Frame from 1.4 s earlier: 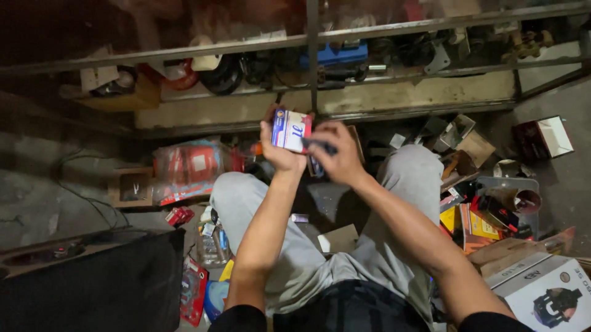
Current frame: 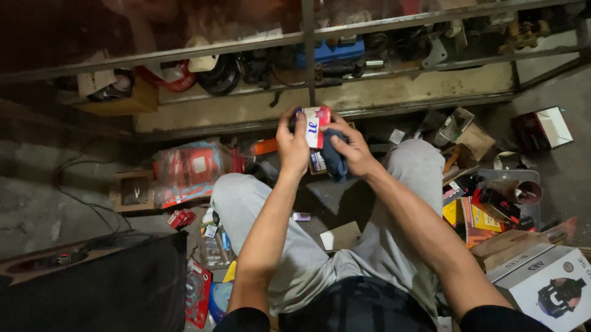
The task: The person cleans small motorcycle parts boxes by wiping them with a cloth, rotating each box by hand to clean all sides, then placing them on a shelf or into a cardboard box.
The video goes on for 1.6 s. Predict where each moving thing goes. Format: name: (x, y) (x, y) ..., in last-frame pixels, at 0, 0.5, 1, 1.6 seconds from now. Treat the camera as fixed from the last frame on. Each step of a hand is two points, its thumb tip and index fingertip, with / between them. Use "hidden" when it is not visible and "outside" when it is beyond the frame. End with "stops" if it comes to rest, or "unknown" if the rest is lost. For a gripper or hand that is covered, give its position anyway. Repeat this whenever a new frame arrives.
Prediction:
small red and white parts box: (315, 126) (330, 137) (325, 139) (327, 126)
dark blue cloth: (333, 153) (348, 121) (342, 118) (337, 125)
left hand: (301, 115)/(300, 106) (335, 137)/(328, 116) (312, 125)/(327, 111) (317, 125)/(332, 116)
right hand: (332, 140)/(322, 129) (343, 116)/(347, 103) (332, 129)/(337, 106) (329, 140)/(326, 122)

